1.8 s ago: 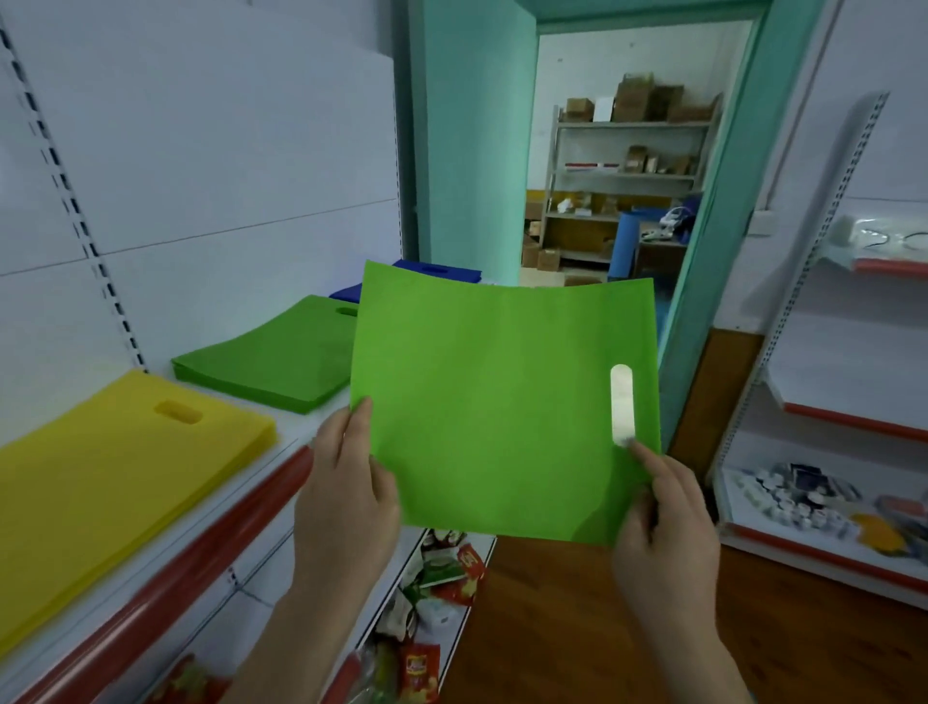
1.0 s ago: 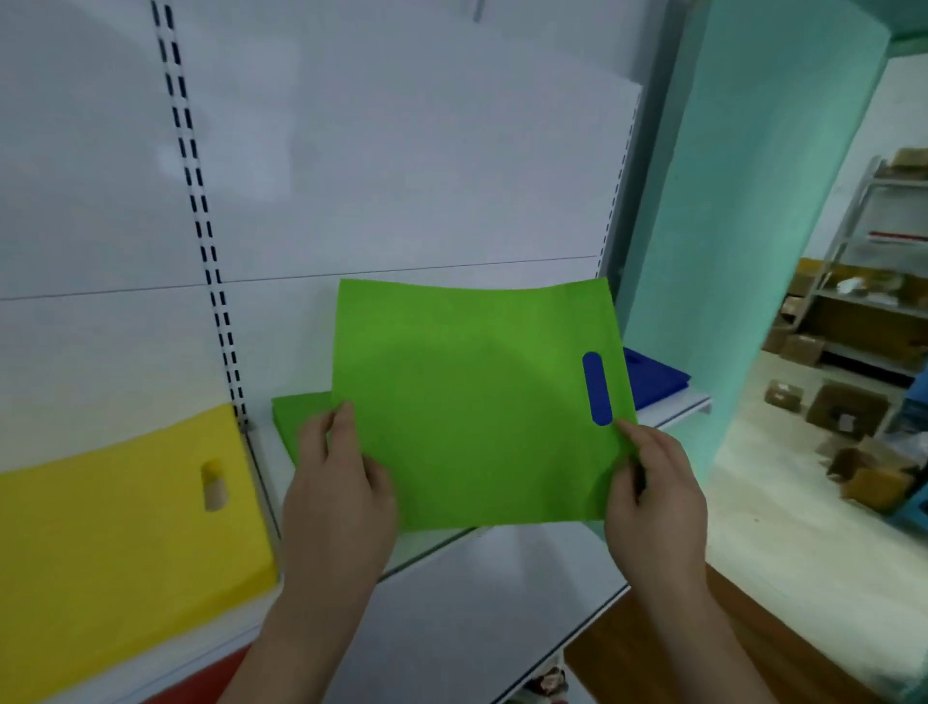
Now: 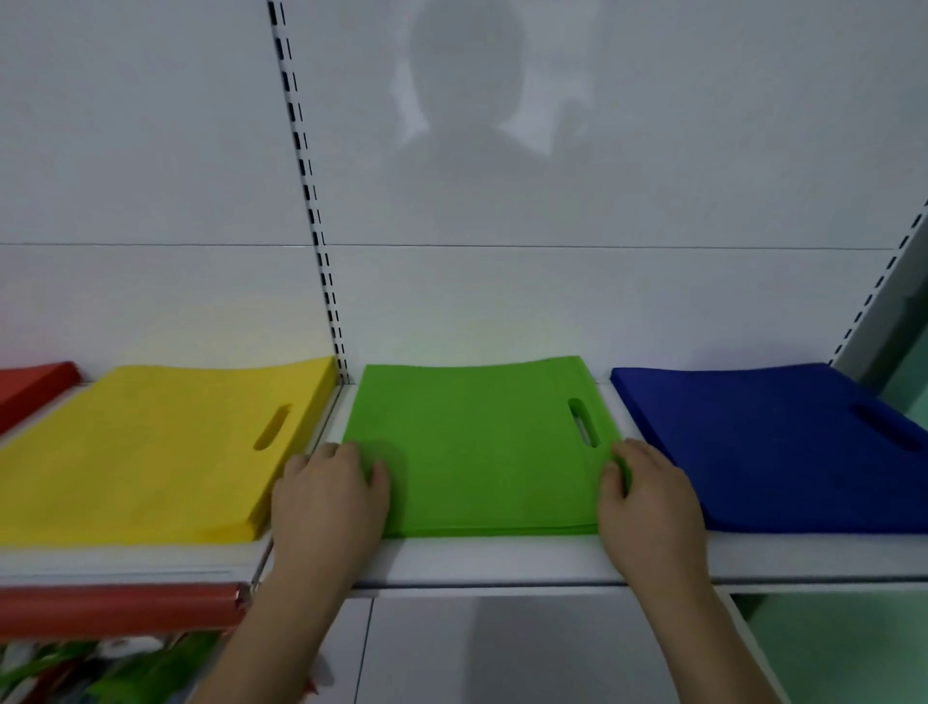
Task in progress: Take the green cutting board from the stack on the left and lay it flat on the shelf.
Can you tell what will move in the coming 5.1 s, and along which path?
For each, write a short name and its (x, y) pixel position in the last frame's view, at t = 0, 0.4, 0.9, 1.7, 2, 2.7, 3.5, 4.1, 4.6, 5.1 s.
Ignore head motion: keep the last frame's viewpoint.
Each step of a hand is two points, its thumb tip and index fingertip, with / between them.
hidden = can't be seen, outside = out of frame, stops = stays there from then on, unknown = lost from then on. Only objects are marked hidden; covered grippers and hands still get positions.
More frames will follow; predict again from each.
green flat bag-like cutting board: (481, 447) (484, 445) (447, 431) stops
left hand: (374, 459)/(358, 476) (379, 454)/(364, 463) (343, 474)/(329, 441) outside outside outside outside outside outside outside
right hand: (615, 466)/(610, 459) (619, 464)/(610, 467) (582, 466)/(592, 428) outside outside outside outside outside outside outside

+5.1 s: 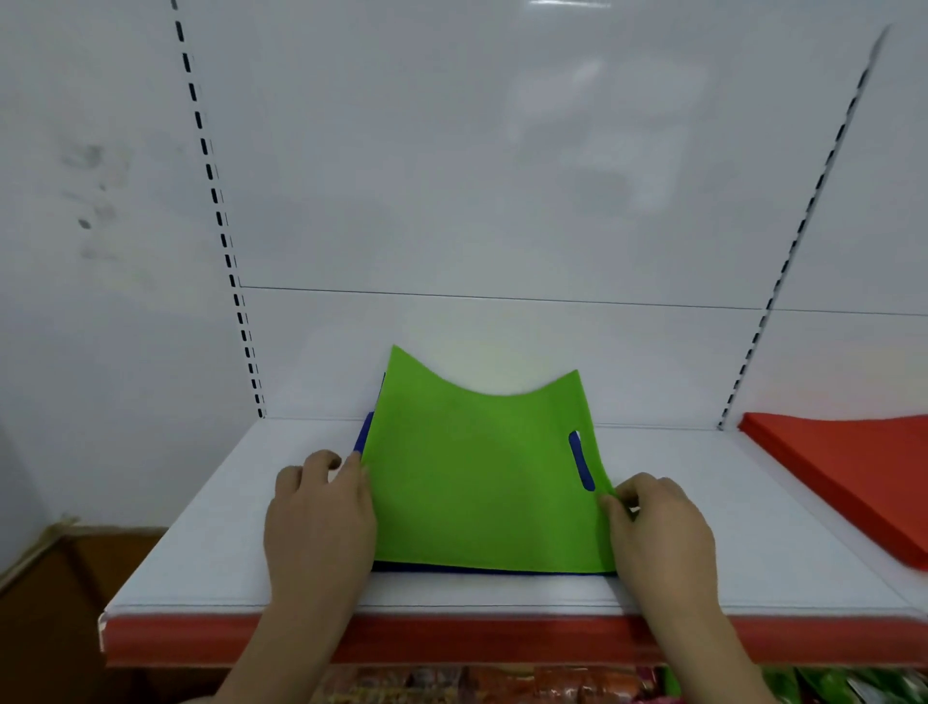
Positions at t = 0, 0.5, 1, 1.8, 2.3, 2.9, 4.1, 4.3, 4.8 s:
green flat bag-like cutting board: (486, 473) (532, 427) (755, 470) outside outside outside outside outside outside
left hand: (356, 479)/(354, 473) (379, 458)/(389, 402) (558, 506)/(574, 458) outside outside outside outside outside outside
right hand: (610, 493)/(619, 503) (687, 505)/(673, 475) outside unknown

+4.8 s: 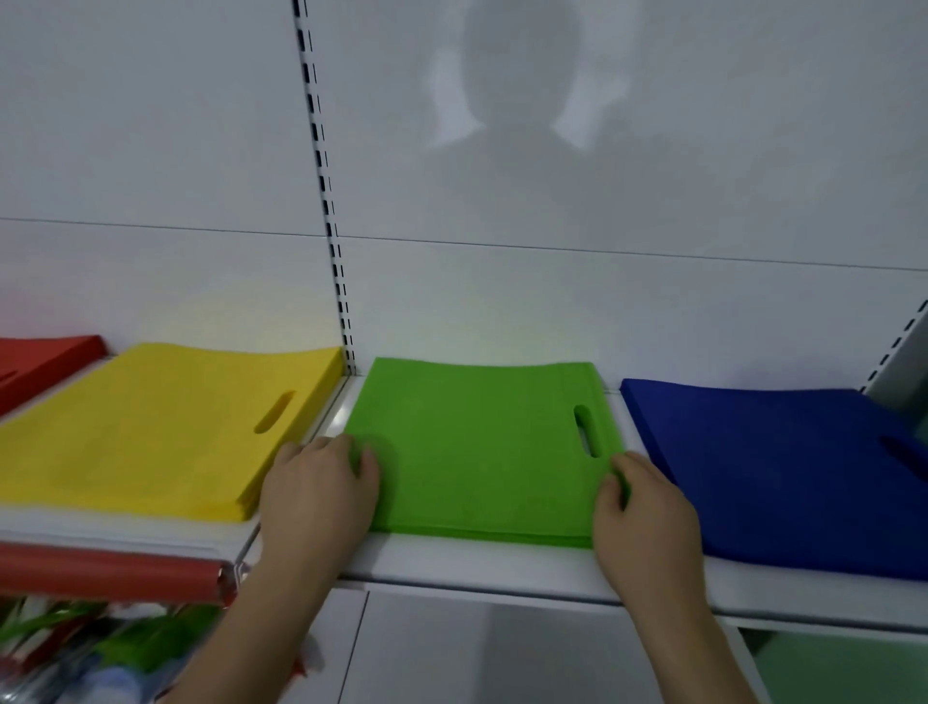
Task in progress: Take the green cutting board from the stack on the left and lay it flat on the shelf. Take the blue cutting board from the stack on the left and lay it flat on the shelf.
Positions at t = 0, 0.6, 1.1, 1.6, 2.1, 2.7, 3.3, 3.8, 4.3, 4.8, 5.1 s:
green flat bag-like cutting board: (484, 447) (462, 434) stops
left hand: (364, 449)/(355, 475) (361, 443)/(339, 418) (116, 523)/(90, 471) outside outside outside outside outside outside outside outside
right hand: (617, 477)/(611, 479) (599, 467)/(610, 432) (324, 491)/(345, 438) outside outside outside outside outside outside outside outside

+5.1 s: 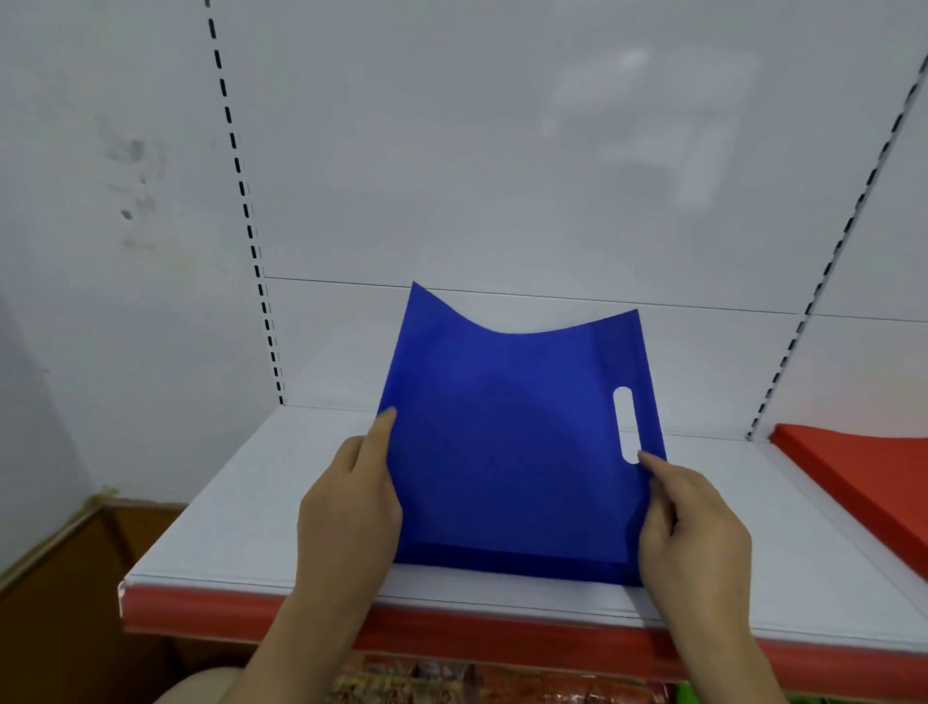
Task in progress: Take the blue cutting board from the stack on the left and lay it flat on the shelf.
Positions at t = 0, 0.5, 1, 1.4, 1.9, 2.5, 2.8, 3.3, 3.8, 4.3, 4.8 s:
blue flat bag-like cutting board: (519, 441) (625, 436) outside outside hidden hidden hidden outside outside outside outside
left hand: (379, 467)/(384, 408) (486, 478)/(480, 434) (889, 577)/(882, 510) outside outside outside outside outside outside outside outside
right hand: (663, 488)/(650, 450) (794, 545)/(800, 493) outside unknown

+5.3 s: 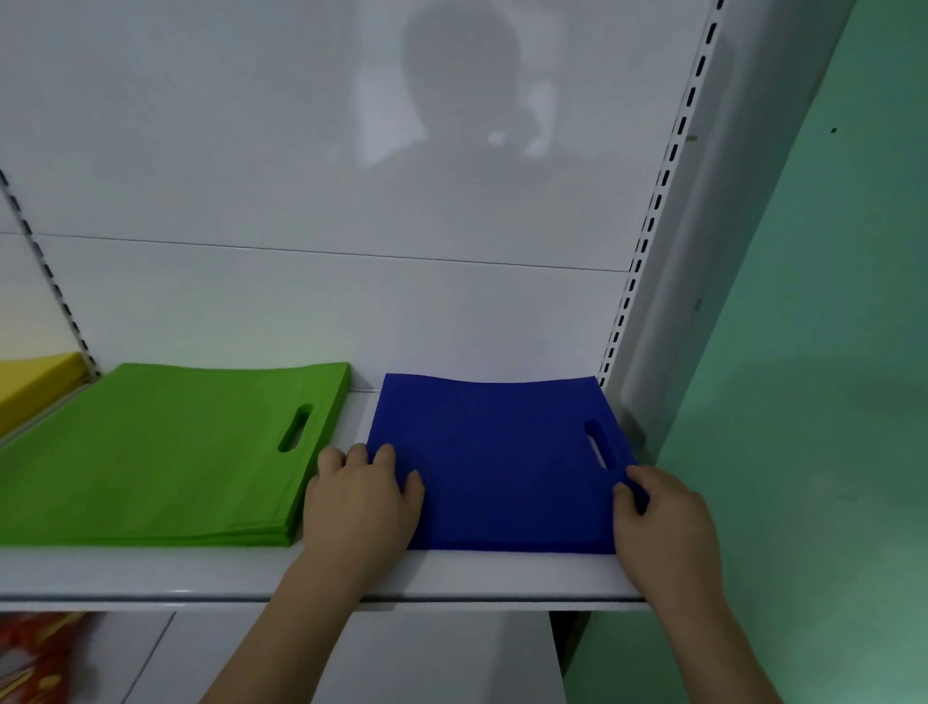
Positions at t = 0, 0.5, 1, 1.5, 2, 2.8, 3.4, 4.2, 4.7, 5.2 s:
blue flat bag-like cutting board: (500, 462) (471, 444) stops
left hand: (415, 466)/(390, 464) (328, 508)/(302, 462) outside unknown
right hand: (622, 488)/(625, 477) (544, 479)/(549, 437) (148, 578)/(169, 507) outside outside outside outside outside outside outside

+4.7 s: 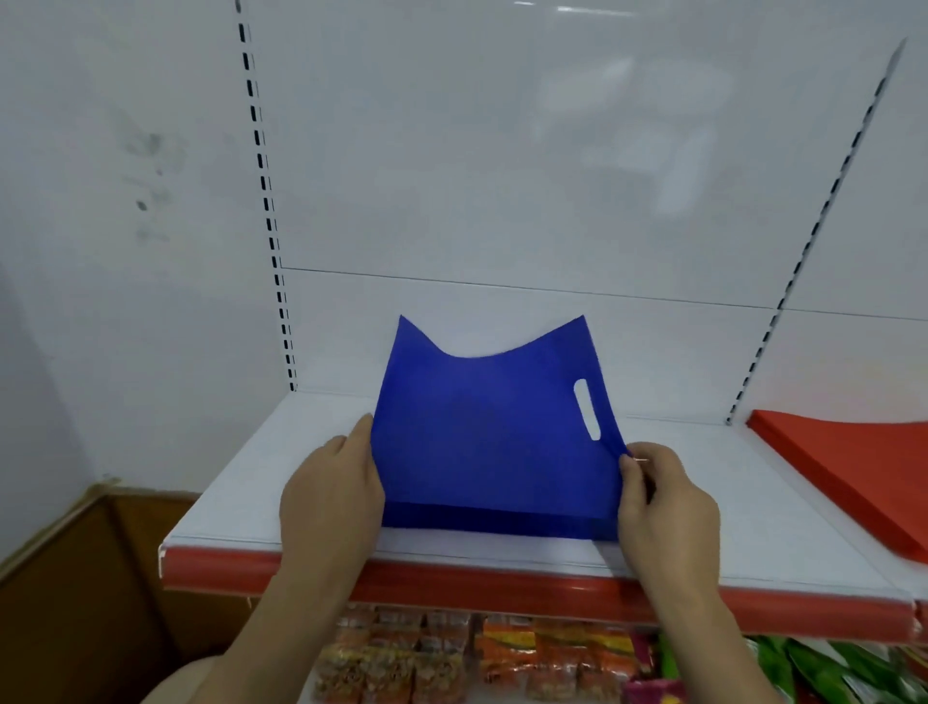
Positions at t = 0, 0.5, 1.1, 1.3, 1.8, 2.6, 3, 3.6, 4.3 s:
blue flat bag-like cutting board: (496, 433) (533, 407) (702, 458) (858, 507) outside outside hidden outside outside
left hand: (363, 449)/(363, 414) (401, 462)/(404, 426) (551, 496)/(545, 455) (673, 519)/(672, 473) outside outside outside outside outside
right hand: (633, 460)/(624, 447) (684, 493)/(678, 443) (890, 602)/(914, 557) outside unknown

